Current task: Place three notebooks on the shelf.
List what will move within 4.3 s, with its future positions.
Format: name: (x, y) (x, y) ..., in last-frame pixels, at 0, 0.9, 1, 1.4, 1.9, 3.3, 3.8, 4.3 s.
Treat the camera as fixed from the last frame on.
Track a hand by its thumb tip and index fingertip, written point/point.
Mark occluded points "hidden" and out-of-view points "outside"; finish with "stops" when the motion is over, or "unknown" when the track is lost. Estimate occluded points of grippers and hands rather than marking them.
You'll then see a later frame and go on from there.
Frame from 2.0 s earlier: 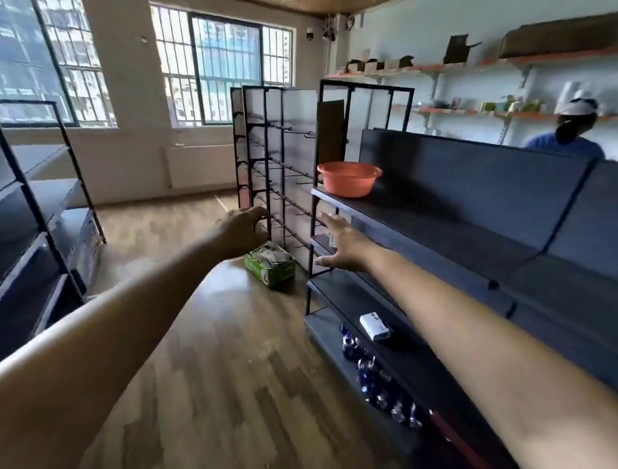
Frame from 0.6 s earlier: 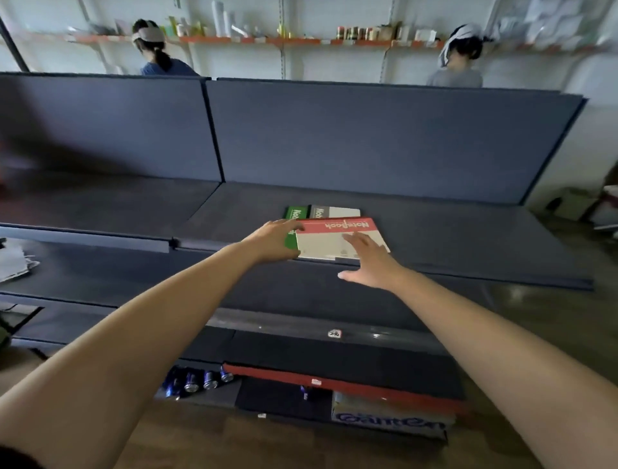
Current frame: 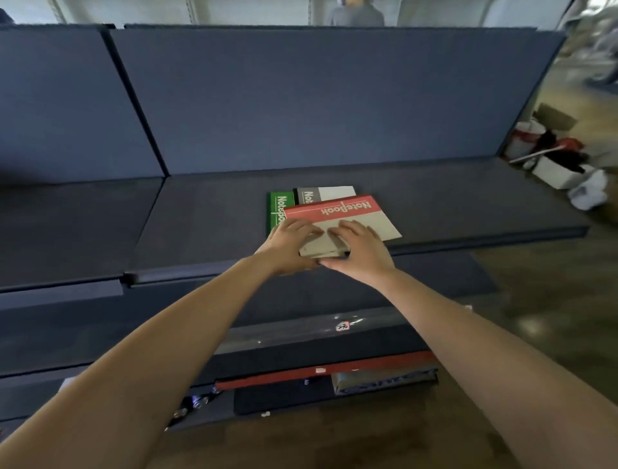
red notebook: (342, 223) (338, 220) (338, 220) (323, 224) (280, 239) hidden hidden hidden
gray notebook: (325, 194) (326, 195) (325, 194) (309, 197) (255, 218) hidden hidden hidden
green notebook: (281, 207) (285, 205) (285, 203) (268, 210) (202, 241) hidden hidden hidden
left hand: (321, 260)/(321, 227) (317, 243)/(319, 226) (318, 243)/(319, 226) (295, 256)/(304, 231) (247, 285)/(247, 261) unknown
right hand: (322, 258)/(331, 226) (322, 247)/(333, 228) (323, 247)/(333, 229) (330, 247)/(327, 234) (296, 254)/(284, 247) unknown

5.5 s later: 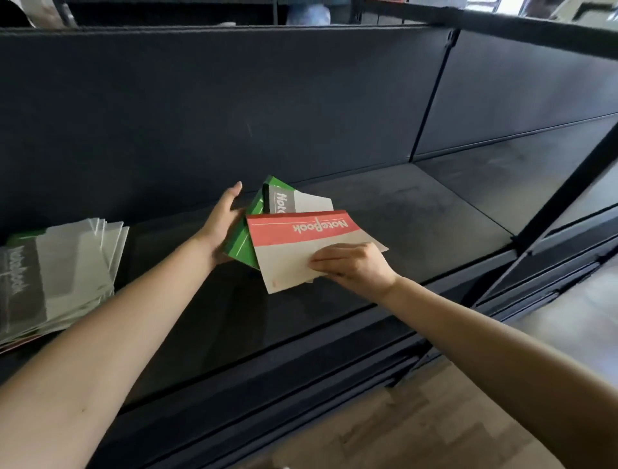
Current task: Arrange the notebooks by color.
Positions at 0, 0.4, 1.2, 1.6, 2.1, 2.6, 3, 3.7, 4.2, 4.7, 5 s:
red notebook: (307, 246) (321, 224) (390, 191) (421, 192) (402, 191) (403, 191) (411, 187) stops
gray notebook: (297, 202) (299, 186) (333, 176) (342, 215) (342, 216) (343, 215) (339, 202) (335, 208) (340, 207) (350, 201) (350, 201)
green notebook: (247, 237) (271, 240) (367, 233) (343, 221) (341, 224) (338, 221) (322, 203) (307, 218) (304, 220) (300, 211) (295, 215)
left hand: (250, 189)/(273, 220) (289, 210)/(280, 207) (367, 190)/(365, 186) (349, 195)/(346, 191) (344, 192)/(338, 189) (343, 187)/(332, 186) (323, 189)/(312, 186) (290, 221)/(291, 207) (288, 220)/(283, 205) (261, 217)/(241, 197) (230, 234)/(225, 207)
right hand: (318, 266)/(312, 263) (354, 240)/(340, 231) (418, 191)/(432, 166) (455, 173)/(440, 156) (432, 174)/(415, 168) (401, 167)/(400, 164) (374, 181)/(379, 169) (369, 193)/(366, 174) (349, 187)/(347, 174) (319, 209)/(322, 183) (318, 211)/(309, 182)

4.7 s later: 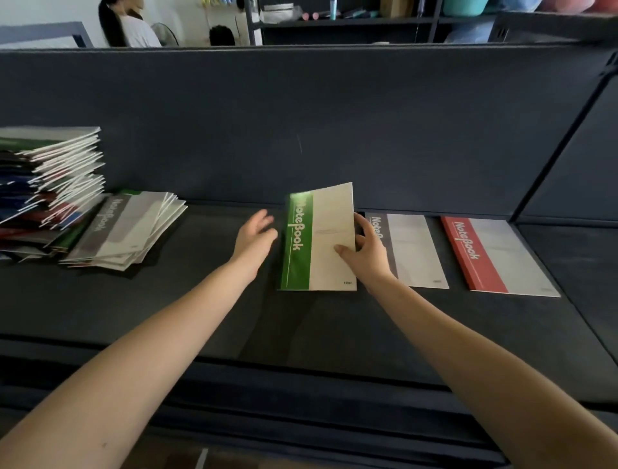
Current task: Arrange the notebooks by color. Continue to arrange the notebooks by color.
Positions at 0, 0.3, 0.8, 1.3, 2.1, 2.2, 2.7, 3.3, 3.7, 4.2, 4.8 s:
green notebook: (319, 239) (317, 241) (313, 244) (305, 240) stops
gray notebook: (122, 225) (122, 225) (122, 225) (122, 225) (122, 225) (122, 225) (122, 224) (136, 236) (138, 230) (219, 216) (317, 237)
green notebook: hidden hidden hidden hidden hidden hidden hidden hidden hidden (183, 196) (291, 212)
red notebook: hidden hidden hidden hidden hidden hidden hidden hidden hidden (173, 187) (279, 193)
left hand: (273, 232)/(266, 207) (241, 238)/(248, 213) (218, 256)/(230, 238) (166, 283)/(181, 263) (85, 240)/(91, 224) (81, 235)/(84, 221) (101, 235)/(98, 223) (97, 241)/(95, 229) (94, 242)/(89, 223) (180, 219)/(179, 202) (277, 225)/(282, 217)
right hand: (338, 244)/(356, 216) (341, 245)/(345, 211) (335, 249)/(323, 235) (268, 248)/(275, 228) (155, 243)/(168, 224) (144, 236)/(162, 215) (124, 237)/(156, 213) (151, 229)/(177, 207) (158, 221)/(176, 191) (237, 211)/(265, 182) (328, 250)/(368, 221)

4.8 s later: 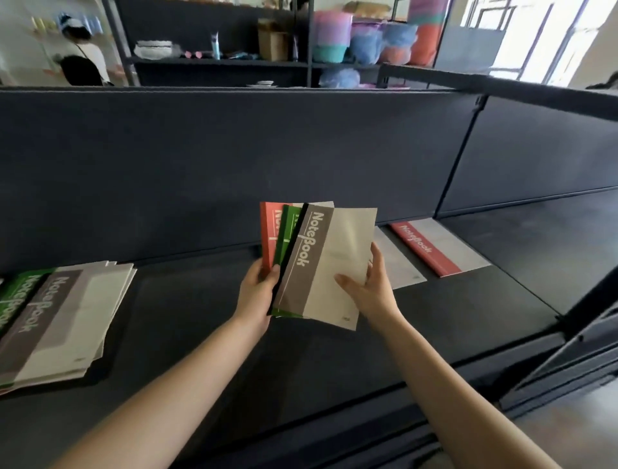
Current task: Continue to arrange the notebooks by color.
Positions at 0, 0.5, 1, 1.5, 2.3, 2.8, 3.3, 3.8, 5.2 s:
gray notebook: (326, 265) (382, 250) (383, 252) (377, 259) (382, 257) stops
green notebook: (289, 247) (328, 251) (308, 258) (305, 260) (275, 258) (300, 266) (301, 275) stops
red notebook: (272, 230) (308, 215) (276, 226) (271, 227) (222, 243) (224, 279) (212, 277) (237, 272) (441, 247)
left hand: (278, 263)/(280, 254) (306, 250)/(308, 241) (273, 257)/(273, 251) (269, 262)/(270, 253) (225, 264)/(216, 251) (204, 285)/(176, 269) (187, 286)/(161, 268) (212, 279)/(188, 263) (415, 281)/(396, 254)
right hand: (337, 275)/(363, 239) (398, 258)/(418, 228) (399, 252)/(402, 235) (386, 252)/(396, 229) (301, 263)/(313, 250) (325, 263)/(328, 249) (323, 267)/(322, 251) (304, 272)/(311, 265) (467, 248)/(463, 236)

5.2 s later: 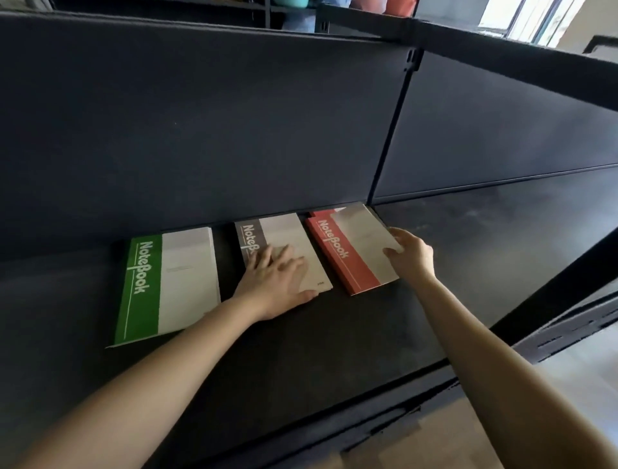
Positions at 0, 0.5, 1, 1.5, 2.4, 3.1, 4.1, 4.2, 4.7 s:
red notebook: (355, 247) (358, 241) (359, 243) (361, 232) stops
left hand: (317, 290)/(304, 253) (316, 290)/(303, 252) (317, 284)/(306, 250) (259, 257)/(252, 223) outside outside outside outside outside
right hand: (389, 247)/(387, 231) (353, 241)/(378, 229) (348, 237)/(376, 222) (282, 227)/(292, 204) outside outside outside outside outside

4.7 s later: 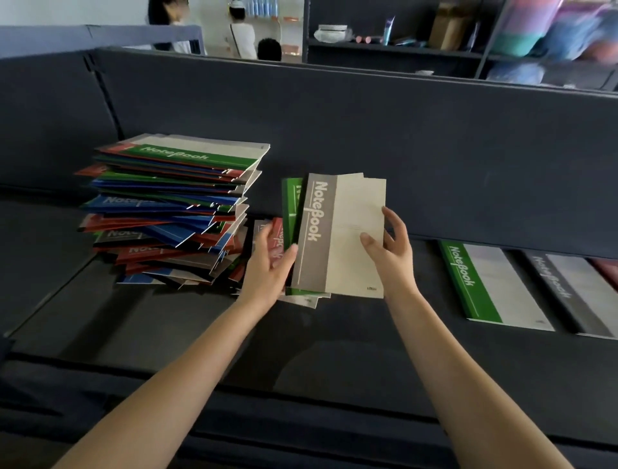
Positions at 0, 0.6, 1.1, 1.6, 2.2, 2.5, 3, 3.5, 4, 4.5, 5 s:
gray notebook: (341, 235) (322, 268) (333, 244) (444, 264) (530, 268) (577, 273) (596, 297) (600, 297) outside stops
green notebook: (293, 213) (284, 247) (284, 216) (397, 250) (420, 244) (465, 251) (526, 286) (521, 282) (508, 264) (525, 271) (507, 288)
red notebook: (276, 239) (294, 227) (285, 188) hidden hidden hidden (463, 246) (454, 245) (434, 229) (418, 257) (419, 270)
left hand: (295, 247)/(276, 222) (298, 249)/(277, 227) (298, 239)/(279, 219) (388, 251)/(379, 233) (389, 238)/(372, 218) (433, 246)/(411, 225) (486, 279)/(465, 256) (484, 278)/(460, 256) (468, 264)/(446, 241) (418, 264)/(390, 244) (417, 276)/(390, 256)
right hand: (363, 233)/(382, 211) (342, 260)/(359, 240) (354, 240)/(378, 215) (473, 270)/(481, 267) (565, 263)/(580, 252) (614, 267)/outside outside (591, 281)/(584, 274) (511, 265)/(506, 252) (531, 269)/(548, 247) (511, 292)/(517, 261)

